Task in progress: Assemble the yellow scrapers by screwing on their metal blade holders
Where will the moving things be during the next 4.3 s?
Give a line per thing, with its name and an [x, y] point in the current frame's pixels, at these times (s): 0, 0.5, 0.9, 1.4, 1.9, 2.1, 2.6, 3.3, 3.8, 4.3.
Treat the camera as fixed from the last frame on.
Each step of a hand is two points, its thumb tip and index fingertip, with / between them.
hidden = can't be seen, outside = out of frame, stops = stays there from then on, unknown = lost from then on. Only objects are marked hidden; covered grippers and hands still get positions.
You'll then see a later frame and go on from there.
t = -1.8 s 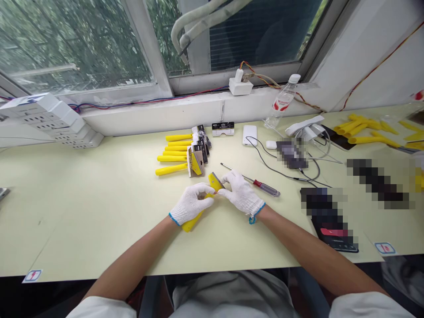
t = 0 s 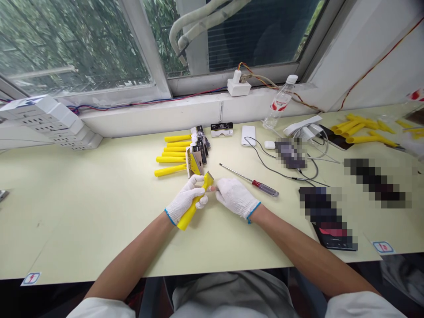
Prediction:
yellow scraper with metal blade: [197, 200] [198, 197] [204, 200] [204, 201] [204, 201] [204, 201] [205, 202] [206, 205] stops
left hand: [208, 192]/[204, 181] [207, 188]/[202, 181] [211, 190]/[209, 182] [211, 190]/[210, 182] [212, 190]/[211, 182] [212, 191]/[211, 182] [213, 192]/[214, 184] [217, 196]/[218, 188] [217, 201]/[218, 187] [215, 201]/[217, 187]
right hand: [218, 189]/[219, 191] [223, 185]/[219, 187] [224, 181]/[220, 181] [223, 181]/[218, 180] [227, 181]/[222, 182] [226, 180]/[221, 181] [219, 186]/[215, 184] [219, 187]/[222, 190] [217, 187]/[220, 187] [216, 188]/[219, 187]

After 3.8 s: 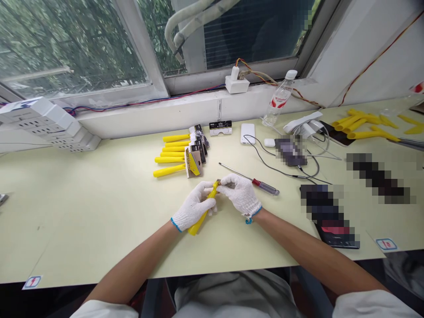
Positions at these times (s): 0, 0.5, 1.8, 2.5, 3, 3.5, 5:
yellow scraper with metal blade: [206, 206] [206, 206] [205, 205] [205, 206] [205, 206] [205, 206] [197, 198]
left hand: [217, 201]/[218, 187] [215, 201]/[217, 187] [215, 200]/[216, 187] [215, 200]/[217, 187] [216, 200]/[217, 187] [216, 200]/[217, 189] [206, 188]/[198, 179]
right hand: [217, 187]/[220, 187] [216, 188]/[219, 187] [215, 188]/[217, 189] [215, 188]/[219, 189] [215, 188]/[218, 188] [217, 188]/[221, 180] [231, 180]/[232, 177]

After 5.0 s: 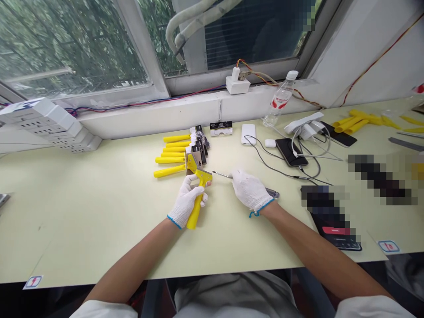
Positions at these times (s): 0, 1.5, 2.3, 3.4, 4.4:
yellow scraper with metal blade: [198, 198] [202, 201] [206, 205] stops
left hand: [207, 188]/[200, 179] [211, 193]/[209, 182] [212, 199]/[215, 184] stops
right hand: [233, 181]/[233, 178] [226, 185]/[223, 180] [225, 186]/[222, 185] stops

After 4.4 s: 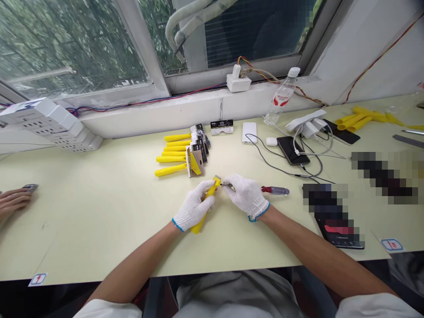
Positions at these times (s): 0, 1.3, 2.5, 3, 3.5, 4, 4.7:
right hand: [226, 185]/[225, 185] [234, 184]/[223, 186] [237, 182]/[226, 190] [222, 188]/[222, 185] [224, 187]/[221, 183] stops

